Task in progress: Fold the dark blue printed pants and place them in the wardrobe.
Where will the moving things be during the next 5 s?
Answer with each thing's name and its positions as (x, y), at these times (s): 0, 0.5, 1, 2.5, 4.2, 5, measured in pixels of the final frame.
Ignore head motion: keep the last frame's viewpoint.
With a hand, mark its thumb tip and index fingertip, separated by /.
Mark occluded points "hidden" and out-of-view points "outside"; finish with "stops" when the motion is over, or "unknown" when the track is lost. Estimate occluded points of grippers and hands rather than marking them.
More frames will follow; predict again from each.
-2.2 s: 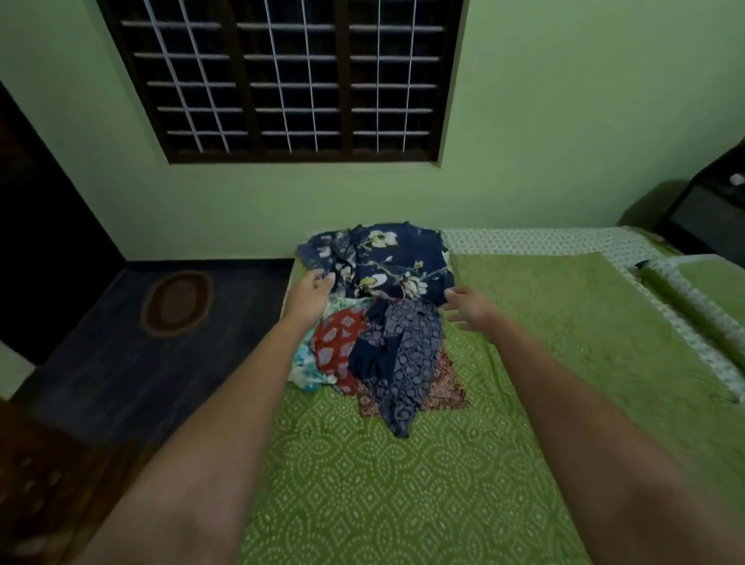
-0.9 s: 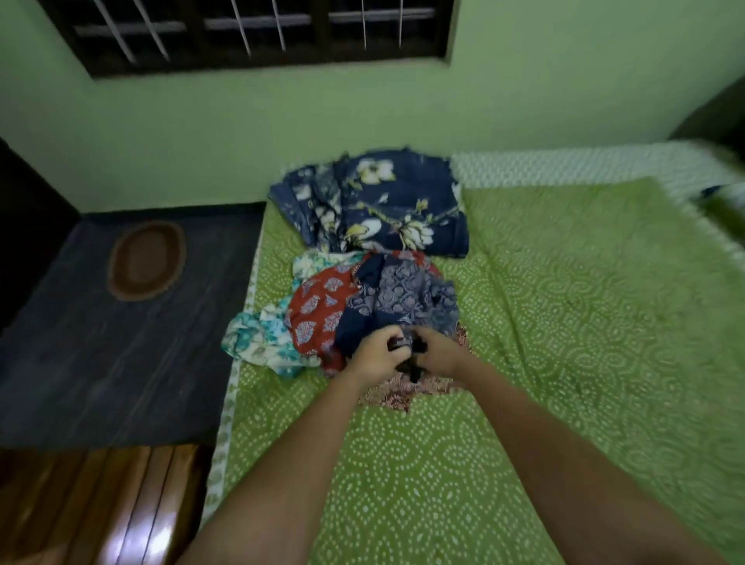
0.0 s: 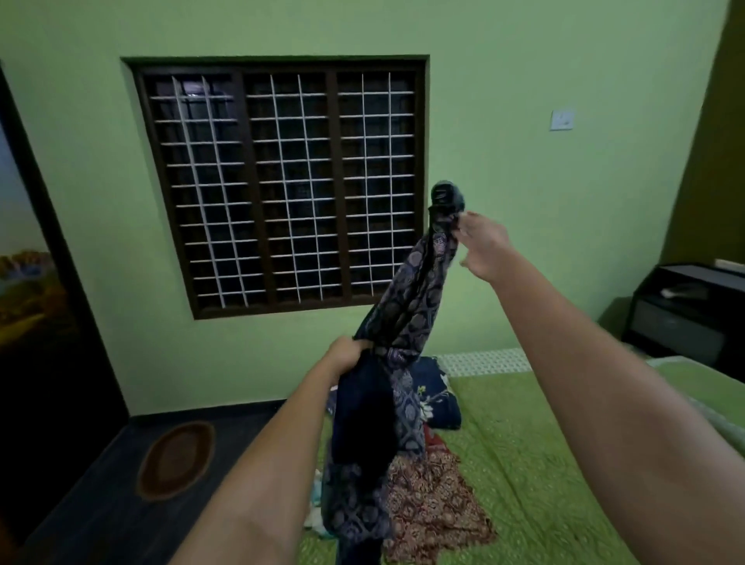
dark blue printed pants: (378, 384) (394, 429) (366, 415) (386, 472) (393, 486) (401, 352)
left hand: (372, 346)/(368, 355) (373, 303)/(384, 307) (348, 370)/(337, 362) (335, 367)/(339, 386) (288, 416)/(281, 415) (223, 257)/(228, 253)
right hand: (453, 227)/(455, 219) (412, 493)/(417, 481) (416, 308)/(405, 306) (398, 397)/(401, 414) (473, 394)/(490, 396) (543, 242)/(539, 240)

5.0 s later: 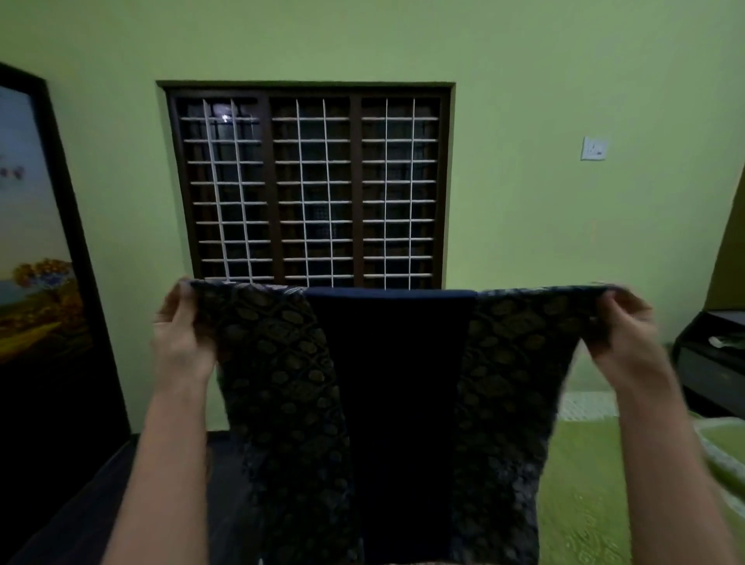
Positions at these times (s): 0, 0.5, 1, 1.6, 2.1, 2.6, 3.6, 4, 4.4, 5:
dark blue printed pants: (396, 425) (438, 429) (428, 441) (376, 429) (504, 538) outside (735, 440) outside outside outside
left hand: (202, 283)/(208, 279) (421, 272)/(423, 268) (408, 288)/(411, 287) (355, 320)/(363, 310) (436, 377)/(434, 377) (702, 532)/(684, 525) (682, 441)/(685, 438) outside outside outside
right hand: (587, 288)/(580, 285) (418, 276)/(422, 272) (418, 289)/(426, 286) (463, 399)/(487, 405) (625, 421)/(628, 413) outside outside outside outside outside

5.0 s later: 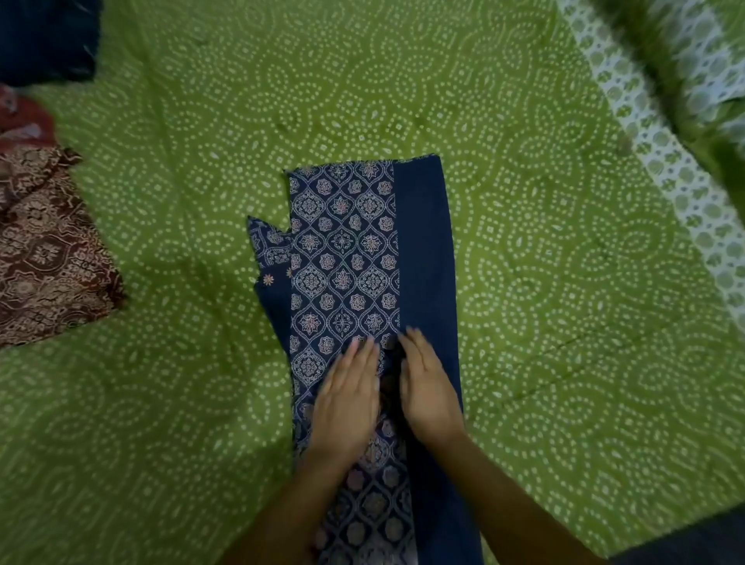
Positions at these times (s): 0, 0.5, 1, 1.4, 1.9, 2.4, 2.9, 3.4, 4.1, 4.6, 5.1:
dark blue printed pants: (372, 355) (371, 330) (375, 333) (376, 354) (370, 355) (358, 369) (345, 365) (340, 364) (327, 369) (338, 379) (341, 374)
left hand: (380, 388)/(381, 358) (376, 342)/(375, 296) (381, 333)/(373, 293) (348, 550)/(336, 490) (294, 263)/(305, 284) (137, 354)/(138, 374) (145, 333)/(156, 329) (202, 351)/(224, 315) (146, 395)/(128, 387) (125, 461)/(138, 452) (132, 424)/(135, 443)
right hand: (401, 366)/(396, 342) (394, 304)/(383, 268) (383, 308)/(396, 275) (418, 479)/(423, 452) (389, 359)/(416, 354) (304, 386)/(330, 370) (153, 364)/(205, 339) (241, 273)/(239, 284) (225, 284)/(223, 284) (154, 445)/(129, 407) (238, 433)/(234, 415)

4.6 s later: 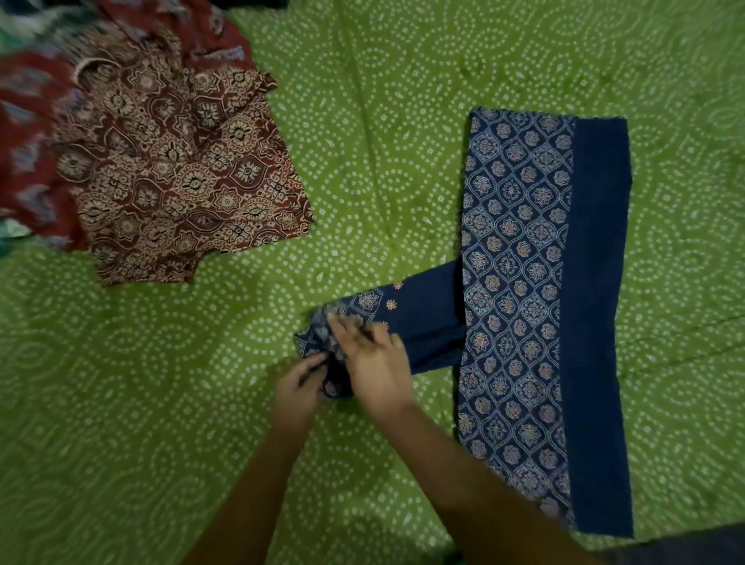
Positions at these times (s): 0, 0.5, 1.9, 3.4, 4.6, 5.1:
dark blue printed pants: (541, 315) (537, 312) (547, 309) (531, 311) (534, 297) (533, 295)
left hand: (321, 364)/(329, 359) (320, 335)/(322, 352) (352, 349)/(324, 311) (451, 398)/(498, 371) (442, 374)/(445, 385) (461, 323)/(513, 308)
right hand: (354, 353)/(334, 317) (418, 355)/(411, 340) (431, 368)/(458, 321) (606, 424)/(566, 389) (607, 419)/(600, 417) (605, 361)/(565, 333)

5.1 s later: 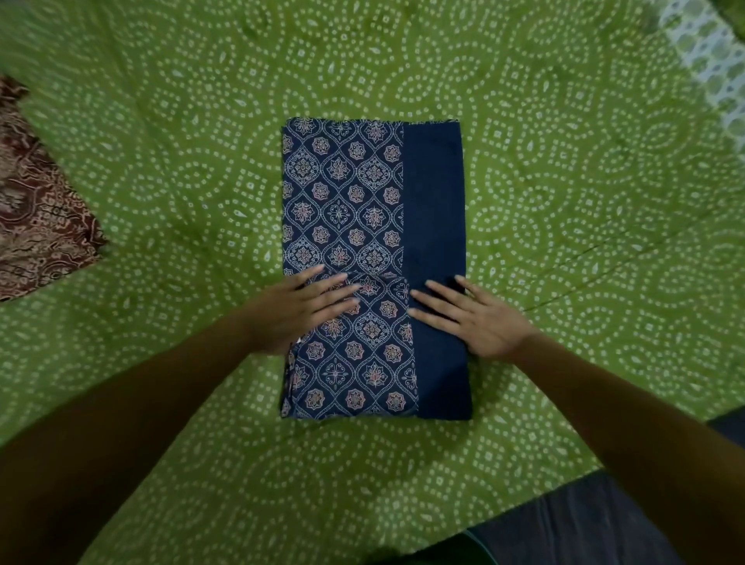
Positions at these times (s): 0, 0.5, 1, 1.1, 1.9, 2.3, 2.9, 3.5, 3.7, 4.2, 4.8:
dark blue printed pants: (375, 270) (376, 198) (377, 189) (378, 194) (378, 197) (392, 203) outside hidden hidden hidden hidden
left hand: (301, 318)/(352, 291) (311, 205)/(311, 230) (323, 218)/(315, 182) (380, 201)/(369, 164) (323, 155)/(308, 190) (290, 98)/(269, 147) unknown
right hand: (463, 325)/(418, 304) (439, 220)/(443, 233) (412, 194)/(425, 164) (382, 198)/(391, 161) (444, 172)/(447, 189) (511, 151)/(490, 169) unknown

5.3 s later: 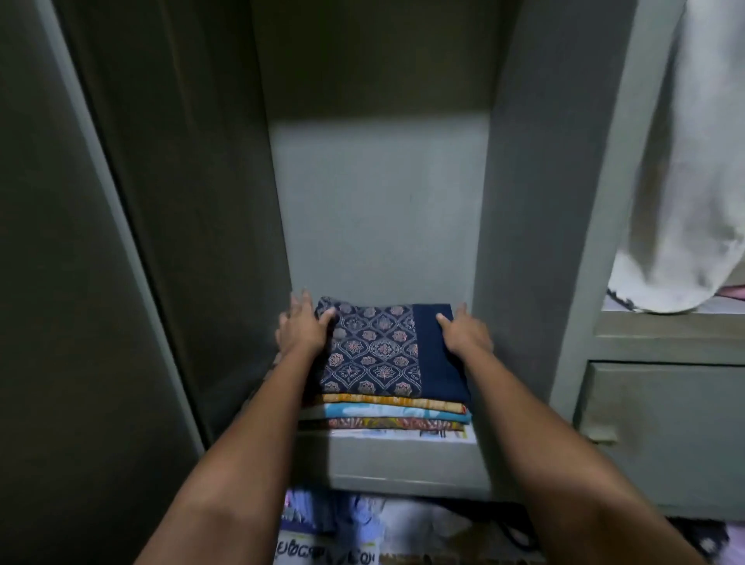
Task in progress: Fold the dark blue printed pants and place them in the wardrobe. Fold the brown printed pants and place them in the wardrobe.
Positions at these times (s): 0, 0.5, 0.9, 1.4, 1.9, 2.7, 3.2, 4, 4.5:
left hand: (328, 305)/(307, 295) (370, 333)/(357, 317) (328, 258)/(318, 270) (326, 423)/(349, 417) outside/(585, 529) unknown
right hand: (434, 309)/(458, 303) (391, 334)/(405, 319) (418, 282)/(439, 296) (498, 453)/(512, 433) unknown

